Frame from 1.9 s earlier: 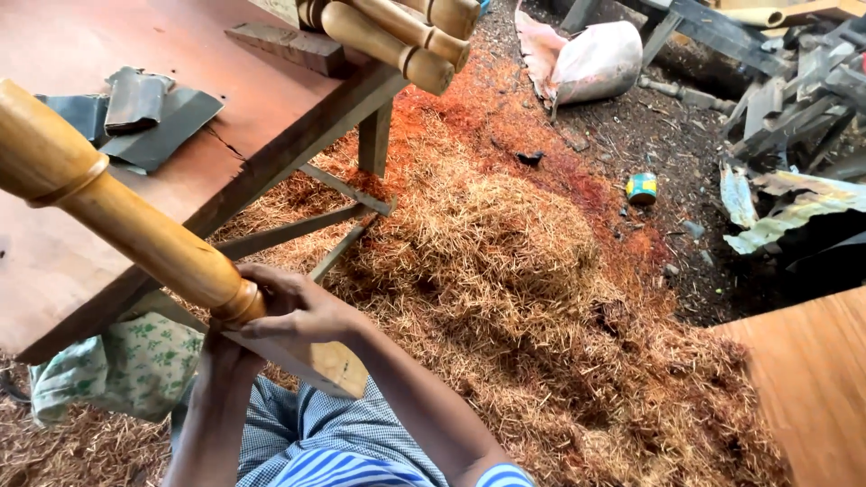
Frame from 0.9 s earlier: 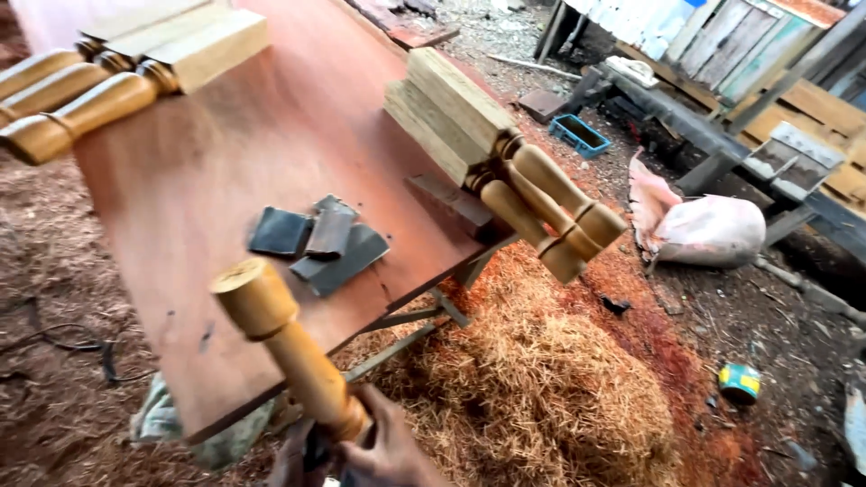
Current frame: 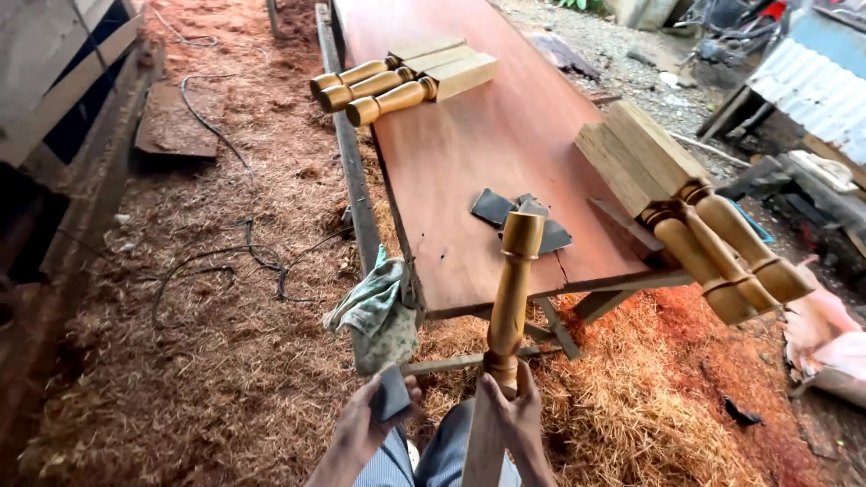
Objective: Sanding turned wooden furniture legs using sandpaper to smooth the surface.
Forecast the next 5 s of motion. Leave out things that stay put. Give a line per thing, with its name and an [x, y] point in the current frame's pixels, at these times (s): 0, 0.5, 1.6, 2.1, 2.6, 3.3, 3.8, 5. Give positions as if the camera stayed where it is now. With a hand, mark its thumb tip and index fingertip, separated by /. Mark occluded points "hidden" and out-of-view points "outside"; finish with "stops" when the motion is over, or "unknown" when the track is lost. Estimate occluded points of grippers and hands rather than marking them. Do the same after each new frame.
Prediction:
turned wooden furniture leg: [503, 345] [470, 363] [434, 346] [382, 358] [415, 377] [397, 436] [404, 437] [405, 445]
dark folded sandpaper piece: [391, 394] [387, 328] [437, 236] [445, 273] [441, 293] [452, 288] [459, 298] [460, 296]
left hand: [371, 376]/[395, 368] [367, 312]/[370, 282] [466, 251]/[446, 211] [465, 283]/[450, 230] [464, 303]/[436, 259] [471, 298]/[429, 255] [477, 303]/[442, 260] [480, 300]/[442, 258]
right hand: [484, 378]/[504, 357] [451, 400]/[481, 363] [425, 451]/[448, 389] [355, 468]/[388, 414] [383, 457]/[414, 397] [359, 461]/[394, 405] [362, 463]/[400, 404] [362, 466]/[399, 411]

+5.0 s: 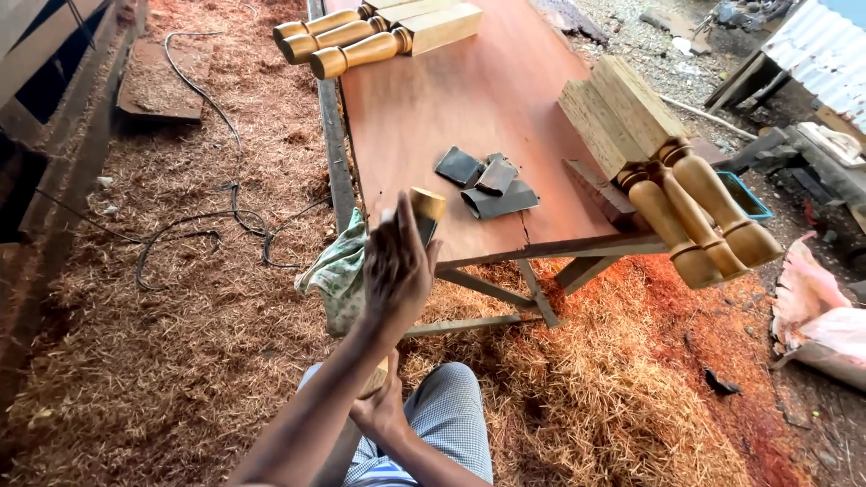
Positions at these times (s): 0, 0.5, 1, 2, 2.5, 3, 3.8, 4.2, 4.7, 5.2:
turned wooden furniture leg: [376, 375] [385, 344] [383, 325] [393, 325] [364, 340] [351, 326] [440, 325] [440, 315] [437, 322] [437, 322]
dark folded sandpaper piece: [424, 230] [447, 176] [447, 172] [416, 201] [400, 216] [362, 193] [421, 207] [421, 201] [420, 195] [420, 188]
left hand: [445, 235]/[405, 190] [465, 189]/[425, 145] [462, 188]/[445, 150] [481, 174]/[459, 150] [417, 204]/[384, 163] [388, 183]/[368, 159] [466, 210]/[428, 173] [463, 162]/[431, 122] [444, 183]/[424, 141] [447, 192]/[431, 146]
right hand: [333, 390]/[373, 346] [337, 388]/[372, 342] [342, 373]/[383, 329] [345, 355]/[379, 320] [330, 362]/[350, 317] [323, 365]/[345, 321] [412, 353]/[440, 317] [410, 348]/[445, 315] [407, 354]/[441, 318] [409, 352]/[439, 320]

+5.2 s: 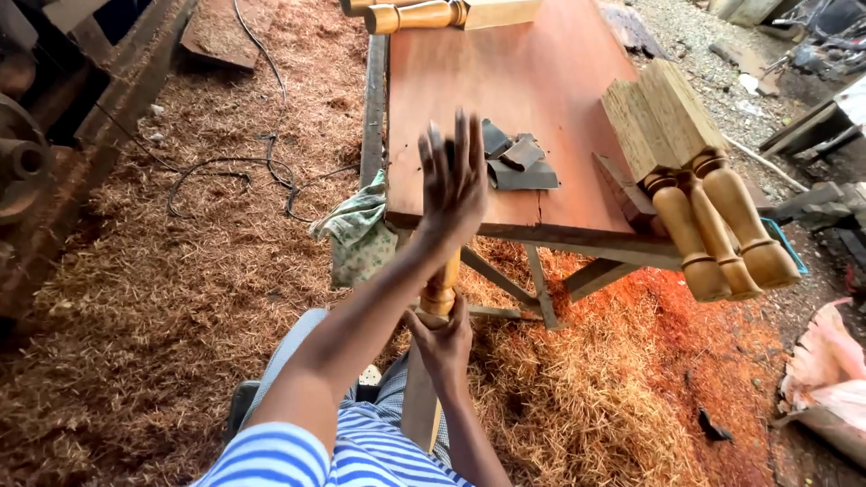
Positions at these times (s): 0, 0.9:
turned wooden furniture leg: [438, 291] [460, 281]
dark folded sandpaper piece: [449, 153] [481, 144]
left hand: [475, 163]/[469, 111] [488, 154]/[451, 90]
right hand: [405, 313]/[440, 290] [524, 140]/[498, 115]

